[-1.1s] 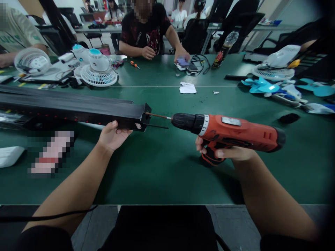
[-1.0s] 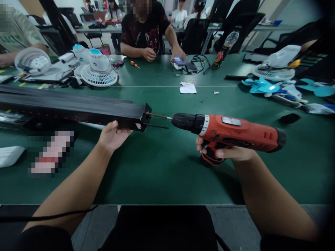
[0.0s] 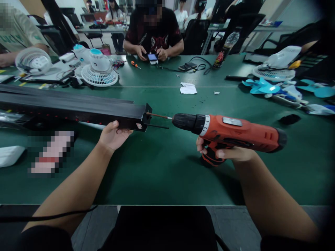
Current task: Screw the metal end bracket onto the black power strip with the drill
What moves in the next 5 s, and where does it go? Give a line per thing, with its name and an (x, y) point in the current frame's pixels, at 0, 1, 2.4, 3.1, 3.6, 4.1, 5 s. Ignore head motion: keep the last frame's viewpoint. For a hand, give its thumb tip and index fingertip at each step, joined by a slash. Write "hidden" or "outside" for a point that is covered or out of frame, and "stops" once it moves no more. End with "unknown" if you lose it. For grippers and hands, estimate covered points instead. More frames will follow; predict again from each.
left hand: (119, 121)/(118, 124) (119, 121)/(117, 125) (119, 120)/(117, 126) (119, 121)/(118, 124) (119, 120)/(118, 124) (119, 121)/(118, 125) (119, 120)/(120, 114)

